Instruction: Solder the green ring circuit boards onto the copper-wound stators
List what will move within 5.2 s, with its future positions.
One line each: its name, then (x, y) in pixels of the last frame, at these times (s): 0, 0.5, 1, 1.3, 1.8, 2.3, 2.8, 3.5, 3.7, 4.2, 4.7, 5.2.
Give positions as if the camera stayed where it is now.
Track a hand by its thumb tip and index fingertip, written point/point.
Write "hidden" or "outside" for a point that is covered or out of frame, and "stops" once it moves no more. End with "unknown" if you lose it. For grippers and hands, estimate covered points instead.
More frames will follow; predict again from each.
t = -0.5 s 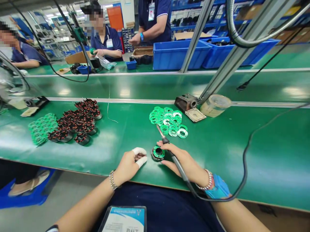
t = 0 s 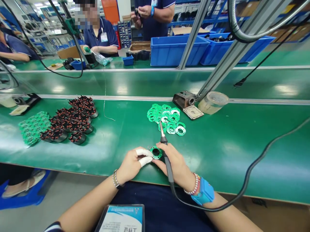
soldering iron: (167, 158) (165, 156) (173, 156) (189, 169) (187, 170) (184, 158) (168, 157) (163, 160) (163, 159) (180, 169) (187, 177) (189, 178)
stator topped with green ring board: (155, 153) (152, 155) (153, 155) (155, 155) (155, 155) (154, 155) (154, 155) (152, 160) stops
left hand: (152, 157)/(153, 158) (153, 154)/(149, 157) (149, 152)/(147, 155) (149, 152)/(147, 155) (149, 152)/(148, 155) (149, 152)/(147, 155) (147, 165)/(150, 162) (151, 159)/(147, 160) (151, 159)/(147, 160) (149, 155)/(146, 158) stops
right hand: (155, 158)/(155, 147) (155, 153)/(152, 148) (159, 152)/(158, 151) (172, 161)/(166, 155) (172, 162)/(164, 161) (169, 154)/(163, 150) (157, 157)/(151, 151) (152, 153)/(149, 150) (153, 154)/(149, 150) (166, 161)/(161, 157) (171, 168)/(162, 165) (173, 169)/(164, 166)

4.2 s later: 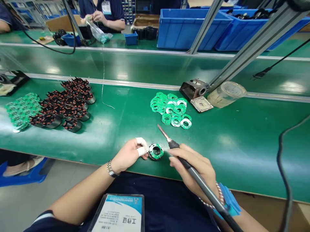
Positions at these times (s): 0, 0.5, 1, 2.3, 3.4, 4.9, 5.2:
soldering iron: (189, 168) (197, 177) (200, 179) (172, 159) (176, 156) (177, 160) (172, 157)
stator topped with green ring board: (155, 152) (155, 152) (155, 152) (155, 151) (160, 150) (163, 154) (160, 152)
left hand: (151, 148)/(148, 150) (150, 149)/(147, 150) (150, 148)/(147, 150) (146, 152)/(147, 151) (152, 145)/(152, 145) (154, 151)/(154, 152) (155, 159)/(157, 147)
right hand: (172, 156)/(168, 152) (178, 165)/(168, 162) (180, 166)/(171, 162) (156, 155)/(158, 145) (160, 155)/(162, 142) (162, 159)/(164, 146) (157, 157)/(159, 145)

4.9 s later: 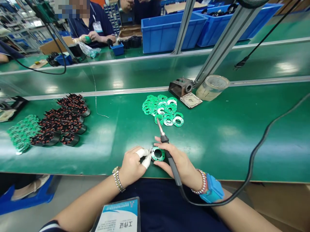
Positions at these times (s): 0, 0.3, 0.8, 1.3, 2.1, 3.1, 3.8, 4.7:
soldering iron: (170, 159) (165, 157) (185, 126) (170, 142) (167, 157) (174, 161) (201, 174) (197, 170)
stator topped with green ring board: (157, 155) (155, 153) (130, 104) (128, 101) stops
copper-wound stator: (70, 139) (70, 139) (70, 139) (68, 142) (131, 147) (141, 156) (145, 155) (147, 154)
green ring circuit board: hidden hidden (180, 118) (163, 136) (159, 149) (158, 153) stops
left hand: (149, 154)/(150, 155) (152, 161)/(152, 149) (133, 110)/(125, 96) (76, 140)/(72, 140) (131, 162)/(129, 138) (146, 166)/(142, 146) (145, 162)/(149, 147) (148, 160)/(152, 145)
right hand: (157, 160)/(156, 147) (152, 159)/(152, 146) (175, 122)/(176, 115) (165, 144)/(159, 136) (158, 156)/(154, 150) (161, 155)/(161, 150) (181, 165)/(177, 158) (178, 162)/(172, 160)

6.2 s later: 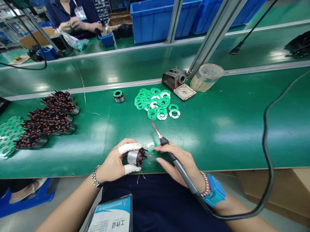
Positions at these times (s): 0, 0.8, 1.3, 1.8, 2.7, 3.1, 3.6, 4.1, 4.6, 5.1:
soldering iron: (175, 161) (188, 162) (188, 162) (190, 164) (221, 96) (215, 121) (180, 152) (167, 147) (153, 149) (151, 152)
copper-wound stator: (136, 157) (137, 148) (137, 148) (137, 148) (138, 149) (136, 146) (142, 150) stops
green ring circuit board: (152, 148) (152, 148) (152, 148) (152, 148) (152, 148) (152, 148) (160, 149) (153, 142) (142, 150) (141, 149)
left hand: (139, 168)/(141, 147) (138, 155)/(143, 140) (138, 154)/(143, 140) (138, 154)/(143, 140) (137, 154)/(143, 140) (138, 155)/(140, 140) (144, 157)/(144, 139) (146, 159)/(143, 141) (144, 156)/(145, 141) (144, 157)/(143, 139)
right hand: (160, 157)/(158, 152) (170, 155)/(165, 155) (170, 156)/(164, 154) (172, 157)/(166, 156) (211, 83)/(213, 77) (193, 112)/(194, 106) (161, 145)/(164, 138) (149, 146)/(152, 134) (136, 157)/(137, 140) (137, 156)/(135, 144)

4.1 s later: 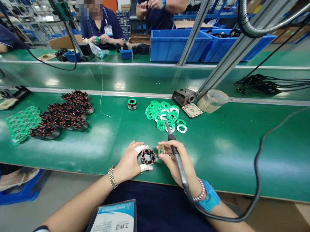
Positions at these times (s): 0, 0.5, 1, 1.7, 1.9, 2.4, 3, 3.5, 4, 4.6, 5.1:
soldering iron: (177, 158) (163, 158) (161, 161) (166, 161) (181, 166) (171, 165) (160, 166) (186, 179) (184, 178) (167, 165) (162, 163)
green ring circuit board: (161, 152) (150, 157) (150, 157) (149, 156) (148, 156) (151, 161) stops
left hand: (152, 168)/(150, 149) (150, 165)/(152, 149) (150, 165)/(150, 148) (149, 168)/(149, 145) (138, 157)/(143, 144) (149, 155)/(144, 158) (147, 153)/(143, 158) (146, 155)/(142, 158) (146, 156)/(142, 157) (142, 164)/(144, 161) (147, 160)/(142, 162)
right hand: (160, 155)/(163, 144) (145, 163)/(149, 147) (146, 163)/(146, 151) (150, 162)/(153, 149) (164, 161)/(166, 152) (153, 162)/(154, 152) (152, 156)/(148, 153) (172, 170)/(164, 166) (171, 171)/(162, 166) (152, 164)/(149, 152) (151, 158)/(148, 153)

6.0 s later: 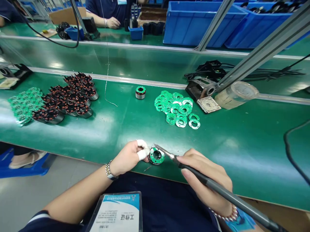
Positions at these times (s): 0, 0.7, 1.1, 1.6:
soldering iron: (201, 178) (205, 177) (175, 163) (174, 164)
left hand: (151, 151)/(148, 153) (151, 151)/(148, 153) (145, 147)/(147, 148) (154, 156)/(151, 156)
right hand: (182, 166)/(175, 160) (183, 166)/(176, 158) (161, 158)/(154, 150) (157, 159)/(158, 148)

